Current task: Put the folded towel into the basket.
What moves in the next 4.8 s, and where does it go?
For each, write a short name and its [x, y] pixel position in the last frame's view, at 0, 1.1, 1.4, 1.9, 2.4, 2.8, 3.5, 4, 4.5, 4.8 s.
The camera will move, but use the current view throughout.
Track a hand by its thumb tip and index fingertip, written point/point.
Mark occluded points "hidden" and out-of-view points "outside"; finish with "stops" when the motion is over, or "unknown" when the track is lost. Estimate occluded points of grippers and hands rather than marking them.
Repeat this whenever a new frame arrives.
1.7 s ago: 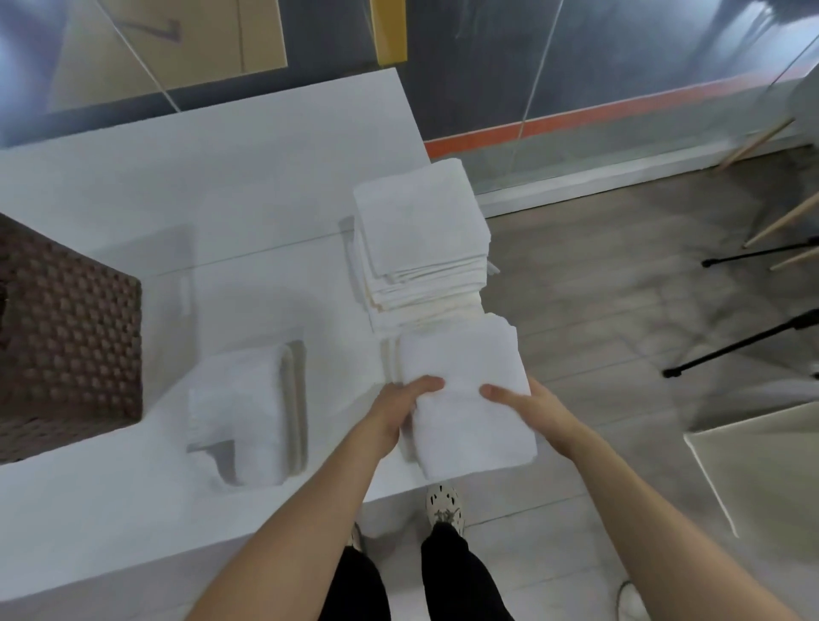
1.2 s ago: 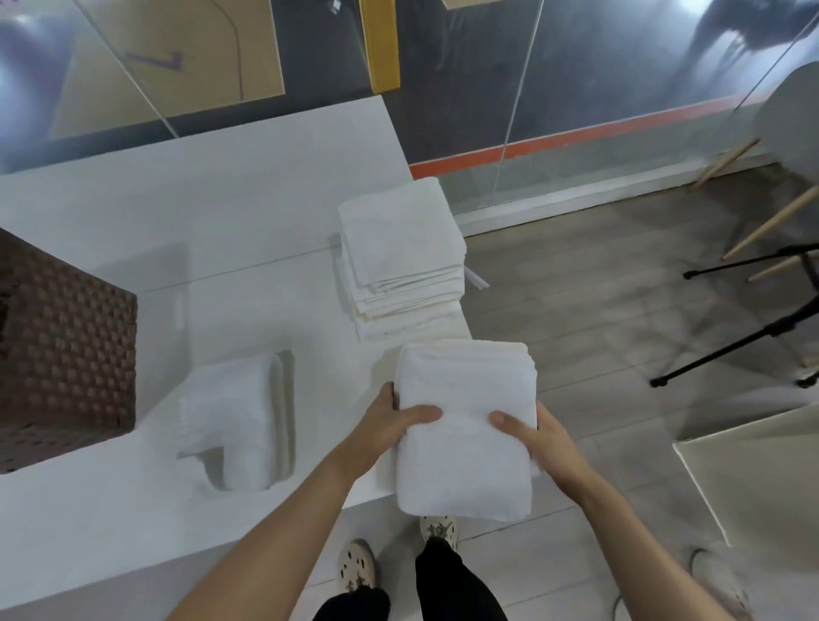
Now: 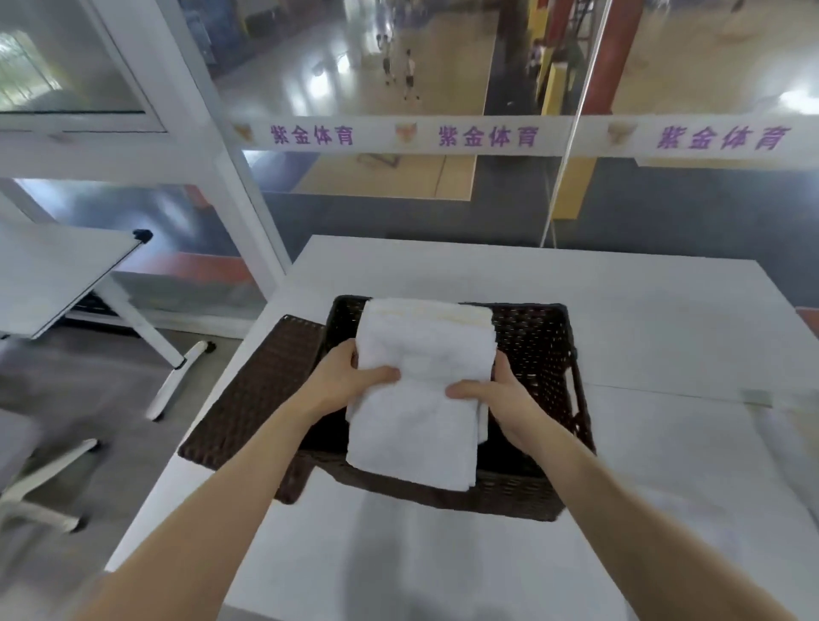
stack of folded white towels: [421, 391] [398, 417] [412, 412] [410, 411] [401, 403] stops
left hand: [402, 372]/[389, 347] [325, 374]/[321, 334] [342, 372]/[340, 330] [345, 374]/[342, 334] [486, 326]/[482, 300] [723, 387]/[710, 368] outside/[787, 434] outside/[797, 465] outside/[807, 450] outside
right hand: [445, 397]/[474, 350] [402, 388]/[452, 381] [358, 413]/[375, 369] [370, 401]/[379, 368] [578, 371]/[583, 357] outside outside outside outside outside

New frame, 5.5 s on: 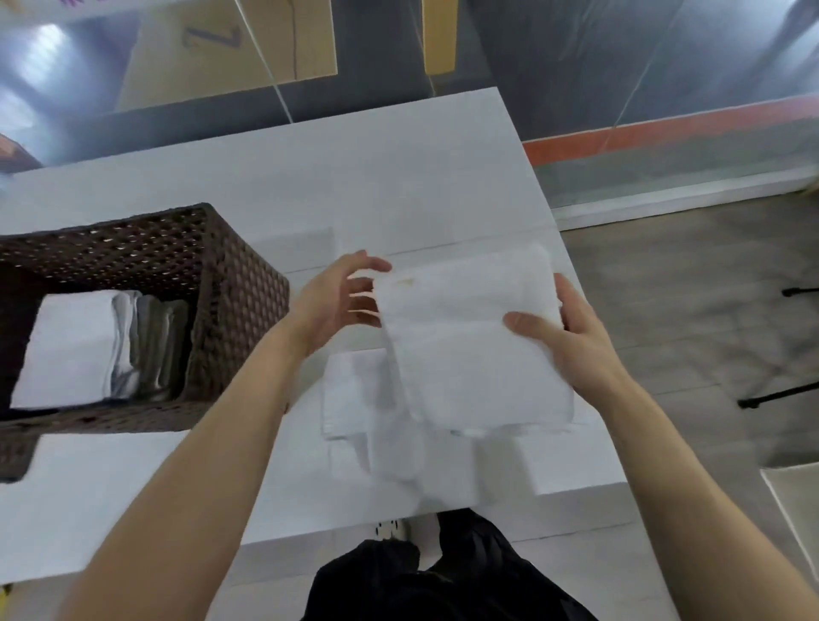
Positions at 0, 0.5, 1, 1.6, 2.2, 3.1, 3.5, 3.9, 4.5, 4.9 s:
stack of folded white towels: [521, 359] [521, 359] [521, 359] [521, 359] [521, 359] [528, 368] [551, 376] [514, 226] outside [27, 304]
folded white towel: [473, 339] [365, 388] [358, 425] [351, 423] stops
left hand: [377, 266]/[391, 283] [318, 438]/[334, 445] [339, 420]/[323, 412] [438, 345]/[407, 326] [500, 345]/[485, 350] [514, 344]/[490, 355] [531, 350]/[511, 349] [484, 276]/[476, 248] outside [7, 274]/[31, 267]
right hand: [507, 320]/[520, 293] [391, 368]/[411, 343] [385, 414]/[415, 397] [565, 319]/[588, 319] [545, 344]/[545, 355] [554, 353]/[551, 356] [581, 365]/[575, 353] [546, 268]/[565, 177] outside [39, 281]/[110, 246]

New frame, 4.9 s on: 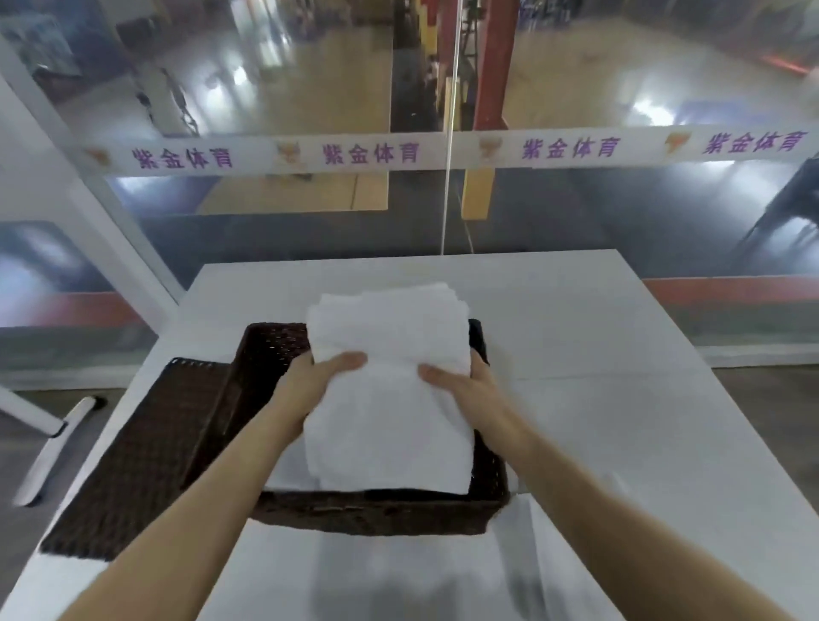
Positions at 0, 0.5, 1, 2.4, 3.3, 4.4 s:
stack of folded white towels: [389, 388] [407, 426] [419, 432] [424, 429] [429, 459] [429, 459]
folded white towel: [550, 563] [550, 563] [550, 563] [550, 563] [594, 545] [394, 348]
left hand: [369, 360]/[359, 354] [394, 385]/[359, 378] [409, 397]/[369, 389] [478, 436]/[456, 393] [577, 565]/[559, 491] [331, 328]/[338, 318]
right hand: [413, 371]/[432, 346] [426, 395]/[447, 405] [440, 408]/[454, 416] [532, 410]/[527, 394] [609, 563]/[625, 531] [439, 361]/[449, 334]

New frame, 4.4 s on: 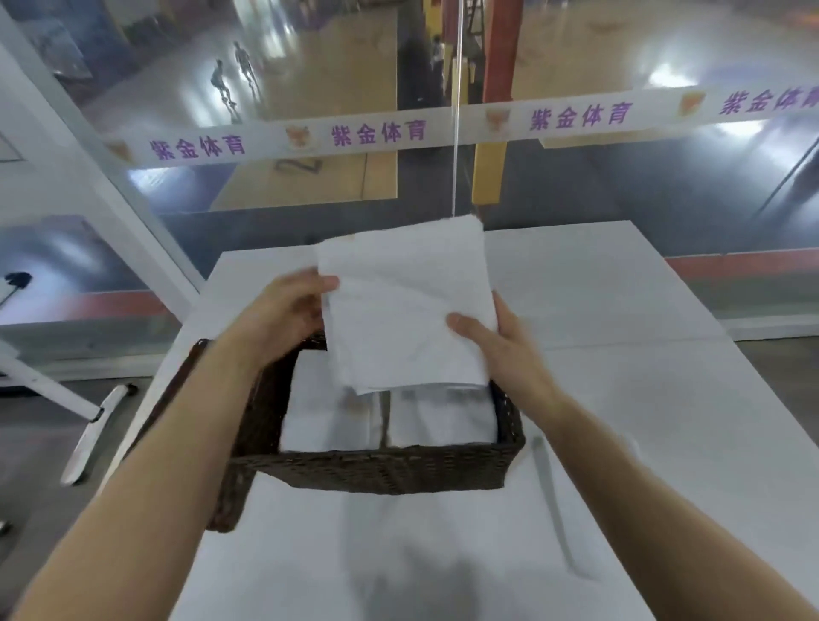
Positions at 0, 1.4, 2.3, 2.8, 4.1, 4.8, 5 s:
folded white towel: [407, 305] [443, 391] [438, 372] stops
folded white towel: [589, 512] [589, 512] [627, 472] outside [326, 399] [313, 351] [336, 396]
left hand: [347, 290]/[353, 285] [415, 375]/[437, 339] [560, 420]/[568, 368] [741, 398]/[727, 364] [257, 380]/[254, 345] stops
right hand: [451, 318]/[459, 293] [486, 351]/[479, 348] [650, 501]/[656, 485] outside [345, 396]/[361, 397] [338, 352]/[343, 330] [350, 395]/[368, 395]

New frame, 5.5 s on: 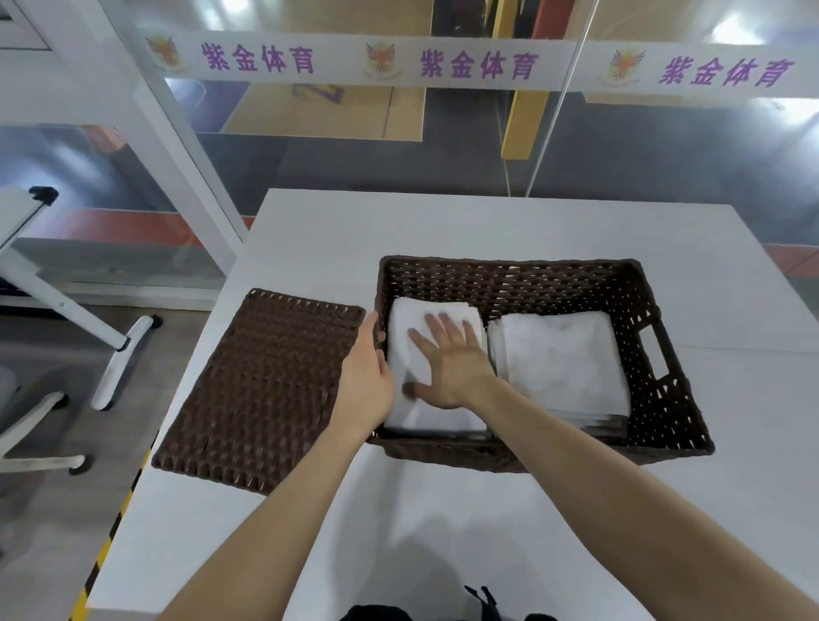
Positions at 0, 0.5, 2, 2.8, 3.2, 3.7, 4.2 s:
brown woven basket lid: [260, 388] [260, 388] [493, 278] [529, 339] [538, 330] [527, 328] [527, 342]
left hand: [375, 351]/[371, 311] [347, 373]/[349, 365] [346, 363]/[374, 335] [446, 427]/[374, 363] [453, 419]/[377, 367] [410, 395]/[369, 382] [425, 432]/[369, 386]
right hand: [406, 383]/[415, 325] [396, 353]/[403, 355] [651, 280]/[626, 264] [658, 397]/[674, 376] [716, 366]/[700, 377] [711, 365]/[694, 391] [683, 389]/[672, 376]

